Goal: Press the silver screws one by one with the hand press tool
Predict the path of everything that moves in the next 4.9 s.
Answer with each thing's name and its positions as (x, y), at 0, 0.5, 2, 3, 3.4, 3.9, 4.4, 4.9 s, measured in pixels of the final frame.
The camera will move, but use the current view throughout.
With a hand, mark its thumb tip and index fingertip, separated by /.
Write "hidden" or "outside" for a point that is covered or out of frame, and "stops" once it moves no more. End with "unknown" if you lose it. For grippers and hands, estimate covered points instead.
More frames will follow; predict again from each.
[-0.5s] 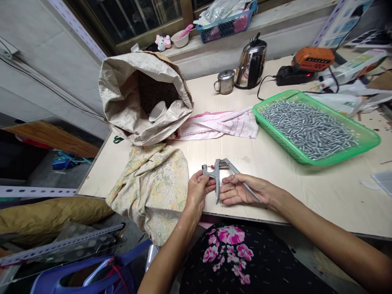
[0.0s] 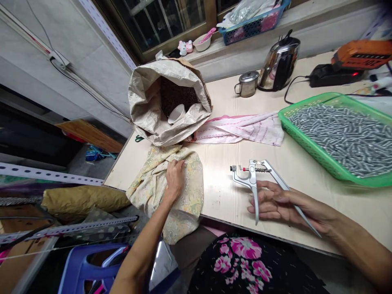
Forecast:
silver hand press pliers: (256, 178) (249, 193) (242, 198) (237, 179) (236, 181) (235, 183) (252, 186) (246, 194)
left hand: (184, 164)/(185, 163) (186, 165)/(186, 169) (225, 191)/(224, 193) (253, 185)/(215, 165) (250, 185)/(211, 157) (238, 178)/(210, 164) (191, 177)/(192, 176) (207, 181)/(208, 182)
right hand: (271, 201)/(253, 187) (267, 211)/(250, 204) (258, 207)/(247, 199) (234, 197)/(236, 188) (223, 192)/(218, 185) (229, 194)/(224, 193) (264, 207)/(251, 195) (256, 213)/(248, 204)

